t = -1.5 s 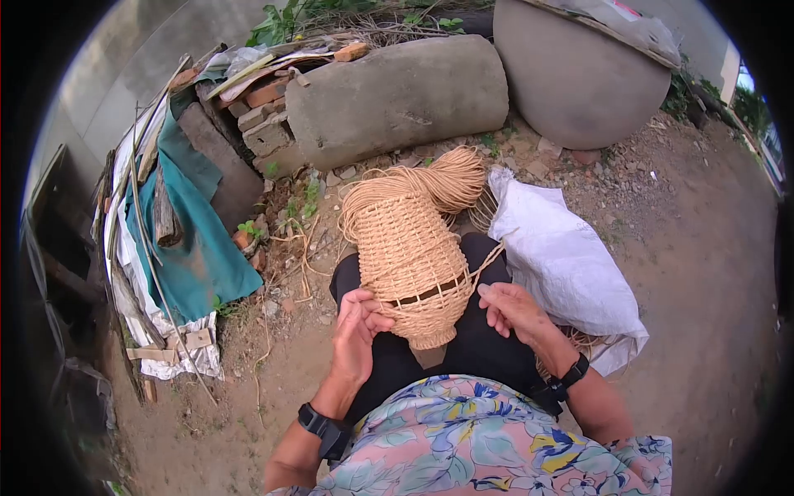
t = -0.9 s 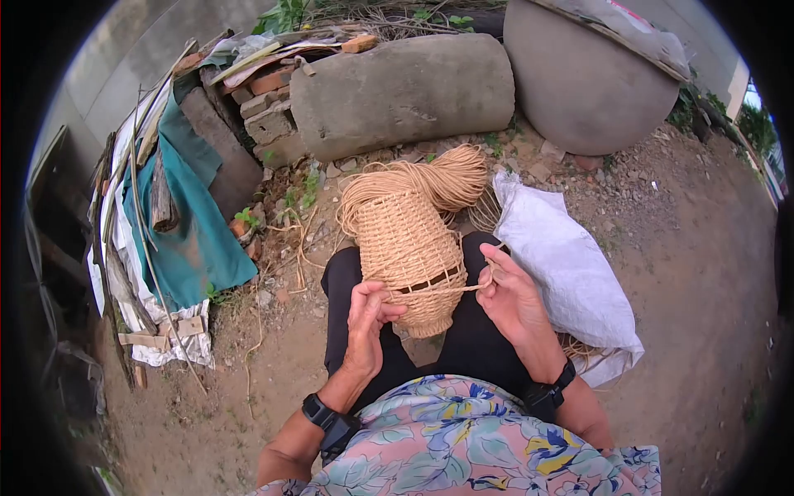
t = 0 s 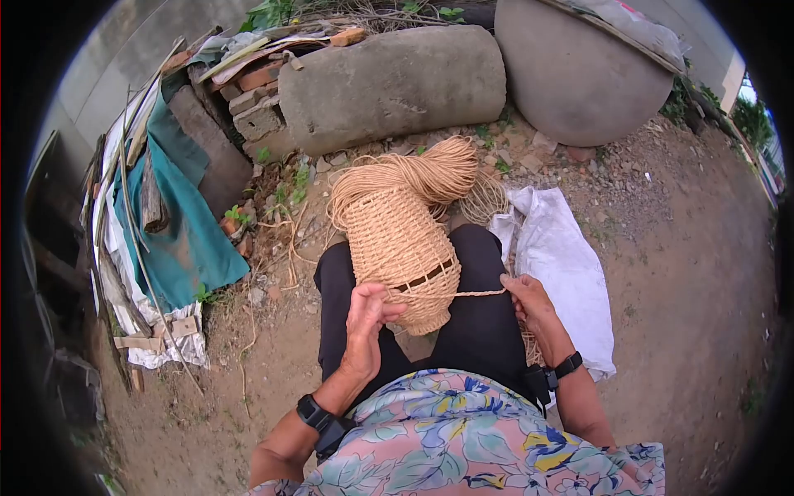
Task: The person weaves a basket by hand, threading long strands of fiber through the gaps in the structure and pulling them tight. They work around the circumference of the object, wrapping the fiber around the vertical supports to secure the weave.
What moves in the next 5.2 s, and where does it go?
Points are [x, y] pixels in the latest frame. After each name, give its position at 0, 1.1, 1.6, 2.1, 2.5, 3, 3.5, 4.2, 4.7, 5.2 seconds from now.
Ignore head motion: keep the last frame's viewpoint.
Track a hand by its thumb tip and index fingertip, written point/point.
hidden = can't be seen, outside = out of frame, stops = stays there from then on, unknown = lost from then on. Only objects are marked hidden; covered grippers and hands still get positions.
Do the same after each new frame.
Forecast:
fiber weaving strand: [478, 294] [457, 307] [450, 308] [463, 272] [464, 261] [465, 265] [468, 273] [447, 278] [468, 266] [474, 267]
left hand: [375, 298]/[382, 290] [439, 374]/[442, 331] [416, 357]/[421, 318] [404, 345]/[409, 315] [401, 340]/[407, 314] [396, 340]/[406, 316] [395, 340]/[410, 323] [367, 295]/[365, 291] [366, 285]/[361, 280] [368, 284]/[363, 279]
right hand: [505, 281]/[513, 287] [450, 285]/[457, 283] [448, 286]/[451, 290] [471, 281]/[471, 277] [473, 262]/[472, 261] [472, 263]/[468, 262] [463, 269]/[465, 267] [459, 276]/[470, 281] [497, 267]/[495, 255] [528, 252]/[529, 229]

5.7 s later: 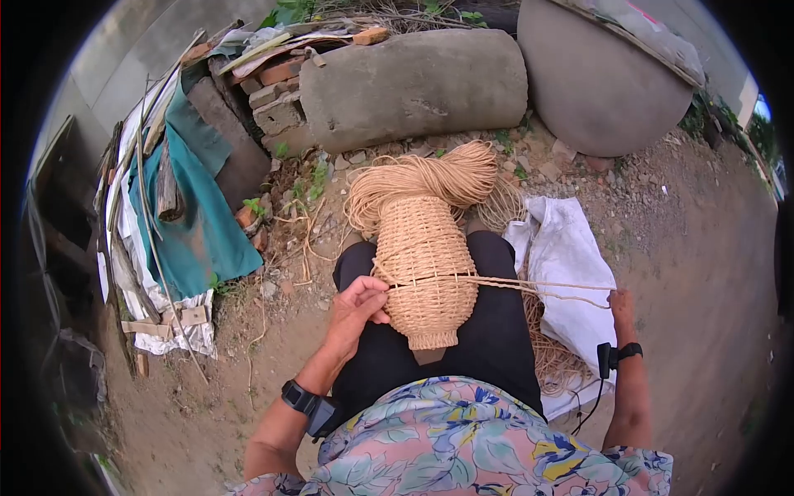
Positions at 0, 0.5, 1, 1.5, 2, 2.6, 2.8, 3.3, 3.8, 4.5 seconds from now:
woven fiber basket: [424, 269] [432, 267] [444, 264] [451, 264] [448, 262] [440, 270] [444, 282] [444, 283] [446, 282] [425, 264]
fiber weaving strand: [533, 284] [485, 271] [502, 273] [499, 277] [501, 286] [455, 283] [453, 291] [468, 296] [466, 292] [468, 277]
left hand: [385, 293]/[383, 286] [420, 286]/[422, 278] [450, 292]/[448, 280] [478, 284]/[482, 277] [484, 296]/[480, 286] [450, 297]/[447, 275] [438, 303]/[433, 283] [439, 305]/[442, 280] [450, 284]/[444, 292] [427, 294]/[428, 294]
right hand: [608, 291]/[608, 295] [504, 273]/[508, 276] [503, 283]/[490, 286] [508, 269]/[506, 283] [508, 278]/[506, 269] [472, 279]/[475, 270] [476, 294]/[478, 287] [484, 293]/[486, 295] [479, 301]/[485, 304] [480, 289]/[483, 302]

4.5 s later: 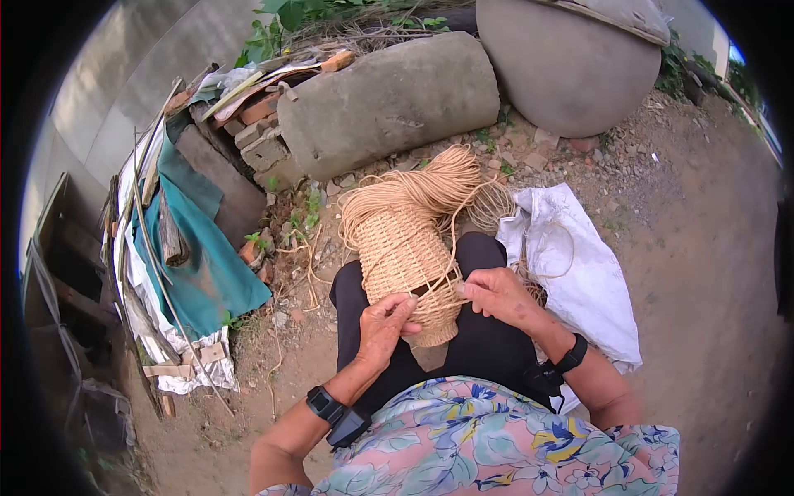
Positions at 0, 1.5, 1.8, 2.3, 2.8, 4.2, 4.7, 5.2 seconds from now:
woven fiber basket: [407, 273] [392, 282] [391, 280] [393, 277] [398, 286] [405, 284] [407, 284] [415, 285]
fiber weaving strand: [449, 279] [456, 316] [451, 287] [453, 259] [469, 271] [413, 273] [469, 278] [476, 273]
left hand: [412, 300]/[415, 300] [419, 327]/[424, 318] [423, 337]/[427, 322] [429, 334]/[428, 317] [404, 313]/[411, 317] [378, 309]/[388, 314] [378, 293]/[374, 282] [418, 291]/[427, 286]
right hand: [461, 289]/[468, 300] [462, 292]/[455, 294] [437, 302]/[443, 300] [432, 297]/[444, 295] [509, 263]/[509, 275] [438, 274]/[447, 281] [509, 269]/[509, 276] [518, 247]/[514, 256]

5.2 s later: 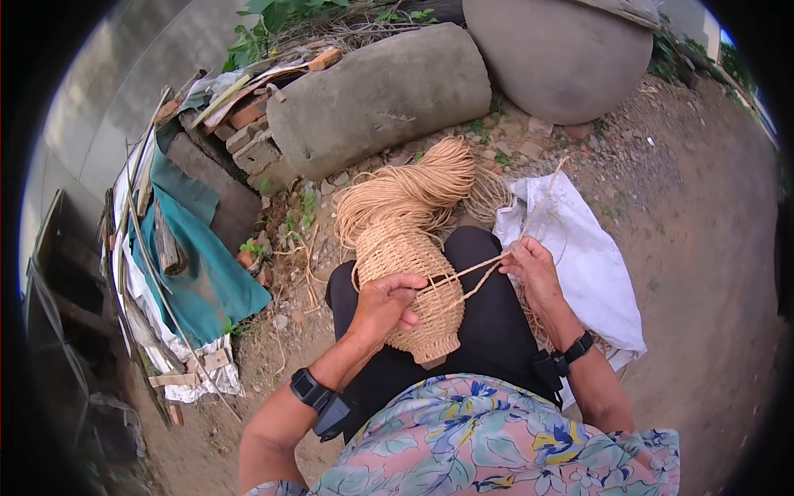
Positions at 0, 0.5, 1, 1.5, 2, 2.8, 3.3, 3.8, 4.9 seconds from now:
woven fiber basket: [411, 285] [406, 287] [404, 287] [405, 291] [408, 286] [401, 274] [394, 263] [400, 273] [413, 270]
fiber weaving strand: [473, 269] [460, 273] [450, 285] [453, 274] [469, 281] [448, 270] [430, 295] [449, 275] [463, 273]
left hand: [414, 291]/[424, 285] [416, 320]/[426, 314] [414, 316]/[424, 311] [382, 314]/[391, 308] [414, 297]/[420, 285] [396, 307]/[388, 306] [408, 302]/[403, 302] [378, 301]/[377, 294] [433, 297]/[430, 279]
right hand: [516, 241]/[512, 250] [458, 287]/[463, 288] [456, 292]/[461, 297] [480, 275]/[488, 283] [507, 267]/[504, 277] [443, 274]/[450, 278] [446, 270]/[453, 271] [474, 263]/[477, 271] [458, 276]/[464, 285]

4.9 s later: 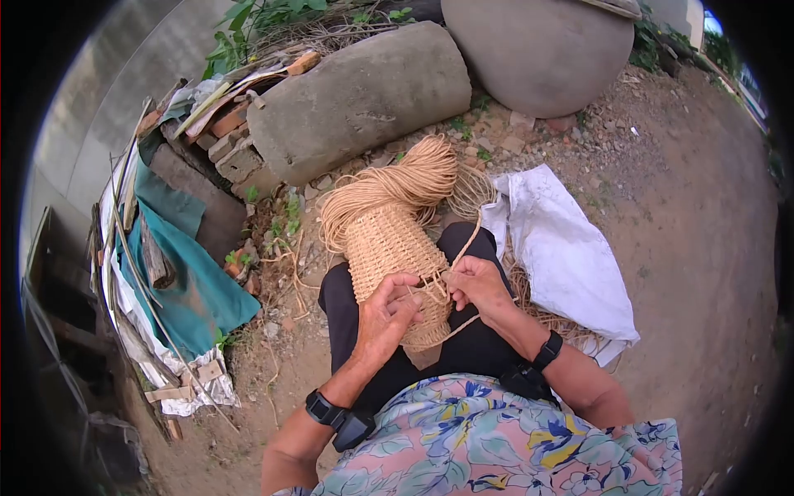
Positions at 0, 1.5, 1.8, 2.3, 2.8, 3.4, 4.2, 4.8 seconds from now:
woven fiber basket: [397, 272] [383, 277] [384, 283] [389, 284] [395, 283] [398, 284] [393, 277] [410, 272]
fiber weaving strand: [448, 272] [429, 305] [399, 295] [441, 280] [450, 277] [451, 277] [427, 254] [412, 269]
left hand: [418, 298]/[415, 280] [424, 318]/[417, 311] [372, 303]/[376, 303] [384, 309]/[379, 300] [361, 275]/[357, 267] [393, 310]/[393, 286] [370, 267]/[366, 262] [399, 280]/[398, 273]
right hand: [444, 275]/[450, 284] [429, 282]/[431, 288] [417, 284]/[426, 290] [470, 256]/[468, 272] [473, 258]/[472, 272] [473, 260]/[477, 272] [447, 232]/[451, 240] [428, 269]/[430, 263]

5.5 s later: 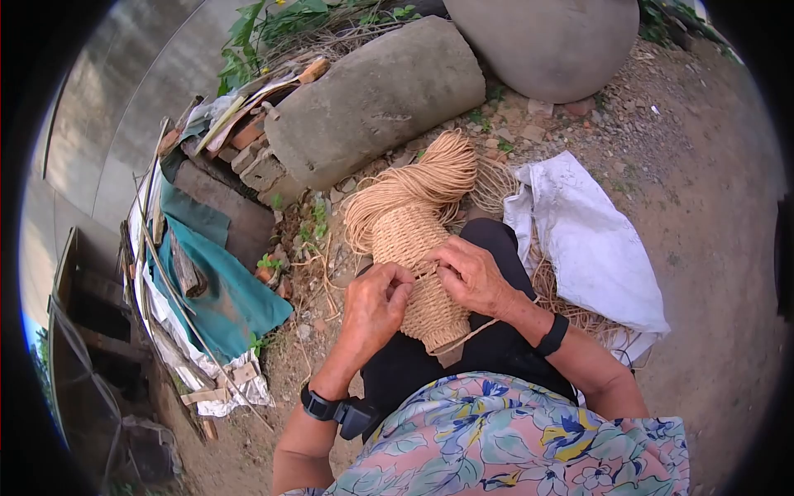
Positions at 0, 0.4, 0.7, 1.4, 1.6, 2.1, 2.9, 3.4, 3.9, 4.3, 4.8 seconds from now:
woven fiber basket: [419, 274] [420, 273] [422, 272] [423, 275] [417, 279] [395, 287] [397, 287] [400, 286] [399, 286] [406, 285] [418, 281]
fiber weaving strand: [423, 269] [420, 276] [434, 267] [430, 266] [420, 289] [413, 293] [431, 287] [425, 287] [424, 286] [441, 280] [473, 277]
left hand: [406, 285]/[406, 280] [404, 283]/[402, 277] [421, 279]/[420, 273] [441, 293]/[431, 256] [416, 305]/[407, 276] [403, 304]/[400, 281] [388, 318]/[383, 303] [395, 306]/[390, 301] [389, 305]/[389, 300] [389, 294]/[393, 287] [380, 273]/[371, 256]
right hand: [446, 273]/[437, 268] [440, 275]/[437, 271] [452, 270]/[449, 265] [453, 276]/[450, 273] [441, 294]/[438, 289] [428, 296]/[421, 289] [457, 281]/[452, 277] [438, 289]/[441, 285] [442, 289]/[444, 284] [462, 272]/[471, 275] [445, 239]/[446, 239]

